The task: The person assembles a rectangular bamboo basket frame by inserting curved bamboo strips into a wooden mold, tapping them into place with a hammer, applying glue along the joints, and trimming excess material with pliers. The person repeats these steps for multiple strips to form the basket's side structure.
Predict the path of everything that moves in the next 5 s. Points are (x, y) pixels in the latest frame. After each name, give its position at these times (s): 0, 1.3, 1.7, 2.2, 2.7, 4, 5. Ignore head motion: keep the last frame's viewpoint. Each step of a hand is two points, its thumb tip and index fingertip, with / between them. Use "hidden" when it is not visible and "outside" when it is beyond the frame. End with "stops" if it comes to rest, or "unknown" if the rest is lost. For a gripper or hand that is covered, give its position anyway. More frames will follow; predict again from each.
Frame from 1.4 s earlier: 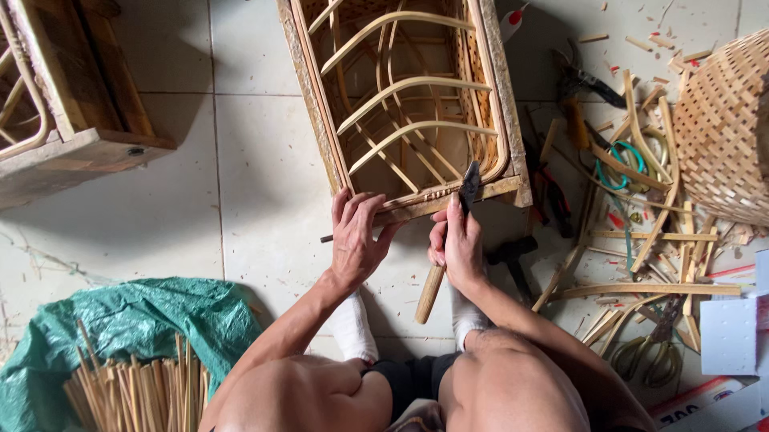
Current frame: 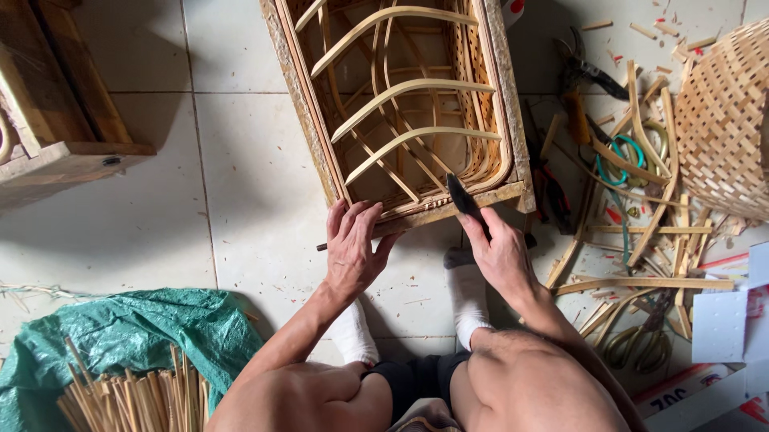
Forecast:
wooden mold with bamboo basket: (396, 84) (400, 96) (405, 93) (380, 85) (376, 75) (301, 111) (312, 118)
knife with wooden handle: (487, 230) (468, 242) (455, 260) (510, 251) (531, 257) (449, 238) (445, 234)
left hand: (397, 232)/(379, 205) (333, 217)/(324, 187) (327, 219)/(326, 192) (323, 184)/(293, 142) (324, 218)/(332, 157) (326, 228)/(268, 181) (325, 229)/(261, 182)
right hand: (465, 222)/(474, 228) (457, 240)/(443, 219) (426, 263)/(423, 235) (489, 225)/(482, 239) (522, 239)/(515, 238) (427, 234)/(434, 240) (424, 236)/(436, 236)

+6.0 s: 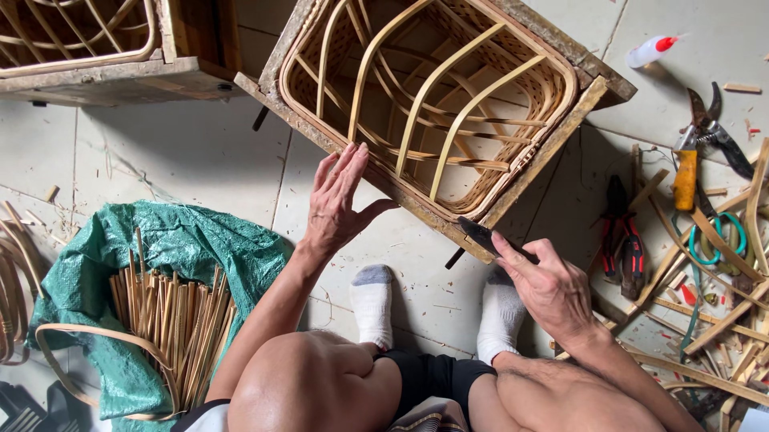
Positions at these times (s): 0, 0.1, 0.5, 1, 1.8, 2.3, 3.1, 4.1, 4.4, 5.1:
wooden mold with bamboo basket: (429, 102) (429, 103) (425, 106) (424, 96) (420, 82) (415, 82) (408, 94) (423, 103) (412, 99) (414, 101)
knife with wooden handle: (529, 260) (534, 259) (536, 274) (577, 265) (549, 229) (582, 250) (668, 230) (686, 221) stops
left hand: (394, 207)/(364, 150) (394, 207)/(364, 149) (395, 208)/(366, 151) (396, 208)/(365, 153) (422, 216)/(412, 173) (326, 156)/(291, 133) (328, 151)/(294, 123) (352, 170)/(325, 135) (357, 207)/(351, 175) (403, 260)/(396, 231)
right hand: (501, 269)/(495, 239) (506, 264)/(499, 238) (512, 275)/(510, 250) (548, 250)/(553, 226) (518, 229)/(514, 201) (557, 225)/(570, 199) (669, 185)/(713, 160) (584, 236)/(598, 204) (690, 244)/(712, 217) (667, 266)/(696, 252)

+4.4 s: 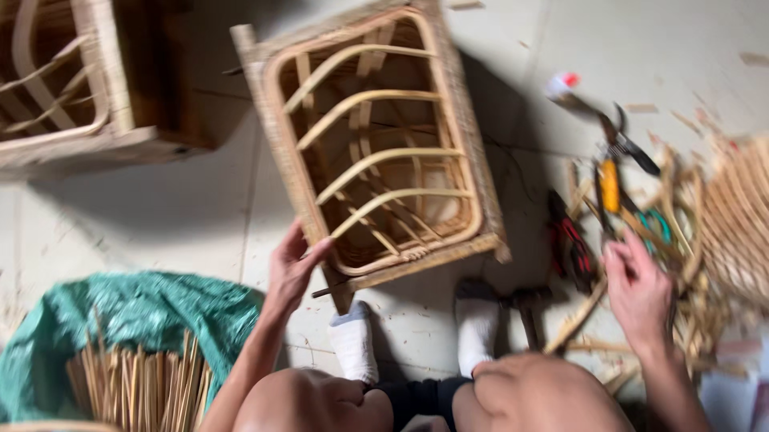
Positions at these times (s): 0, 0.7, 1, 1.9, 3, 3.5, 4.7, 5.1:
wooden mold with bamboo basket: (373, 144) (375, 146) (388, 152) (396, 152) (416, 176) (423, 174) (450, 229) (443, 224)
knife with wooden handle: (606, 226) (606, 226) (624, 249) (598, 258) stops
red and black pliers: (567, 240) (567, 240) (567, 240) (565, 247) (293, 129) (267, 71) (171, 181) (171, 189)
left hand: (328, 243)/(320, 214) (374, 290)/(366, 262) (372, 291)/(387, 263) (398, 301)/(402, 274) (343, 131)/(340, 96) (351, 128)/(351, 103) (354, 171)/(336, 153) (345, 160)/(333, 157)
right hand: (611, 254)/(623, 231) (600, 276)/(620, 262) (618, 280)/(638, 271) (565, 289)/(595, 240) (432, 151)/(416, 147) (413, 93)/(406, 94) (367, 192)/(380, 198) (363, 189)/(377, 200)

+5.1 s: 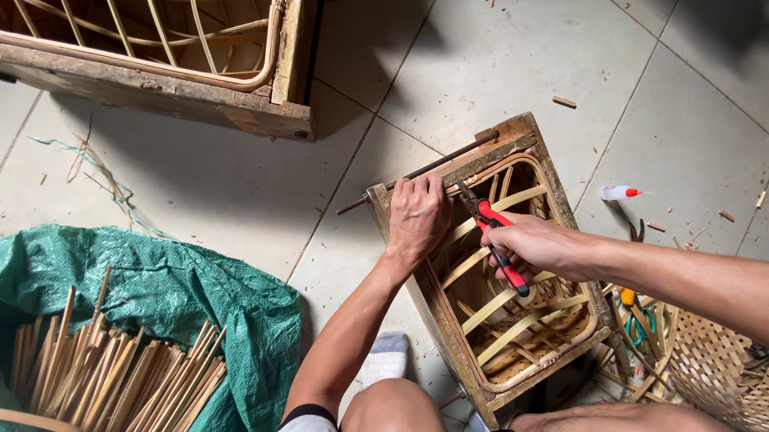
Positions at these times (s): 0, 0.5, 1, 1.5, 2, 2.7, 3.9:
wooden mold with bamboo basket: (499, 274) (497, 271) (489, 273) (482, 275) (483, 276) (481, 270) (473, 237)
red and black pliers: (493, 228) (489, 224) (515, 212) (510, 211) (513, 210) (564, 202) (625, 247)
left hand: (441, 194)/(434, 188) (439, 190)/(429, 173) (436, 186)/(435, 177) (435, 180)/(434, 174) (431, 185)/(435, 167) (431, 183)/(429, 162) (396, 176)/(371, 140)
right hand: (486, 235)/(488, 247) (497, 237)/(507, 257) (518, 219)/(512, 227) (520, 225)/(512, 230) (523, 222)/(529, 232) (564, 221)/(559, 210) (604, 263)/(604, 268)

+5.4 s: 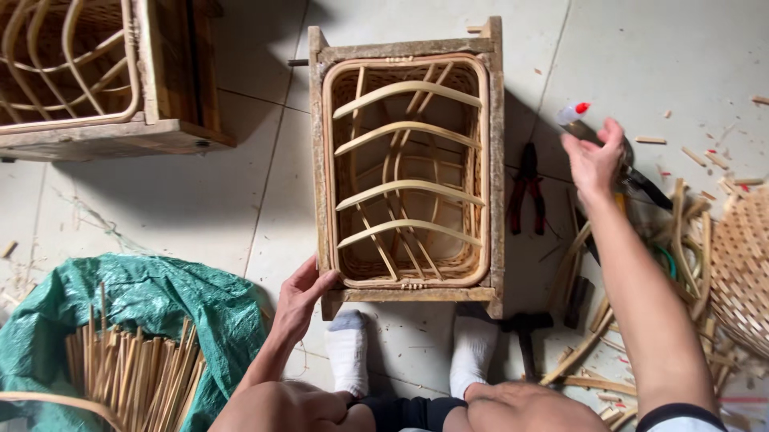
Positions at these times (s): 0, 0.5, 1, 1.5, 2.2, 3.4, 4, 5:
wooden mold with bamboo basket: (406, 174) (433, 175) (418, 177) (409, 183) (411, 184) (415, 188) stops
glue bottle with red cap: (573, 113) (599, 103) (437, 81) (372, 68) (354, 70) (408, 67) (428, 66) (477, 62)
left hand: (333, 274)/(332, 249) (340, 274)/(337, 245) (339, 256)/(337, 233) (336, 266)/(333, 240) (339, 267)/(335, 243) (336, 270)/(332, 248) (335, 271)/(330, 251) (334, 273)/(329, 254)
right hand: (565, 134)/(609, 115) (591, 112)/(612, 102) (479, 94)/(487, 59) (422, 90)/(426, 62) (410, 86)/(411, 64) (453, 96)/(457, 75) (471, 99)/(475, 74) (505, 95)/(510, 72)

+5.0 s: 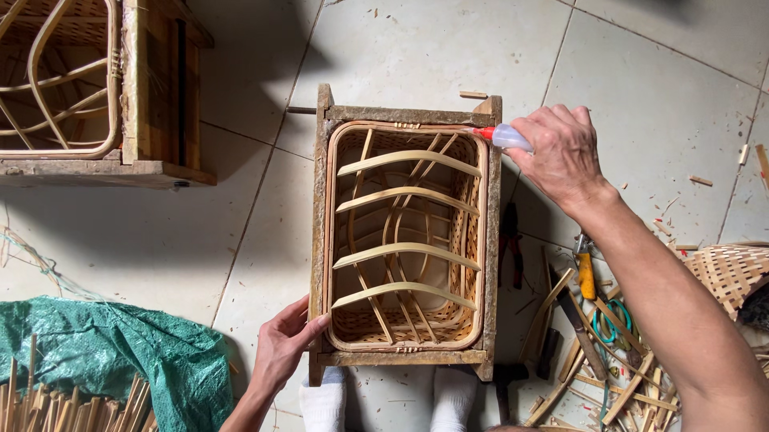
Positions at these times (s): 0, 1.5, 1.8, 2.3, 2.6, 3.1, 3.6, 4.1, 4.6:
wooden mold with bamboo basket: (406, 235) (410, 227) (411, 227) (413, 223) (414, 223) (418, 222) (420, 226) (420, 226) (427, 227)
glue bottle with red cap: (507, 137) (506, 248) (509, 246) (508, 286) (509, 285) (509, 334) (509, 338) (507, 373) (528, 363)
left hand: (322, 321)/(313, 297) (328, 314)/(319, 287) (330, 316)/(319, 289) (333, 315)/(320, 287) (334, 317)/(321, 289) (339, 316)/(329, 290) (340, 321)/(331, 296) (338, 320)/(328, 295) (366, 344)/(329, 291)
right hand: (506, 151)/(512, 131) (513, 245)/(497, 252) (516, 243)/(499, 249) (516, 285)/(498, 288) (518, 282)/(500, 288) (518, 334)/(499, 332) (519, 335)/(500, 341) (513, 369)/(498, 375) (524, 376)/(537, 349)

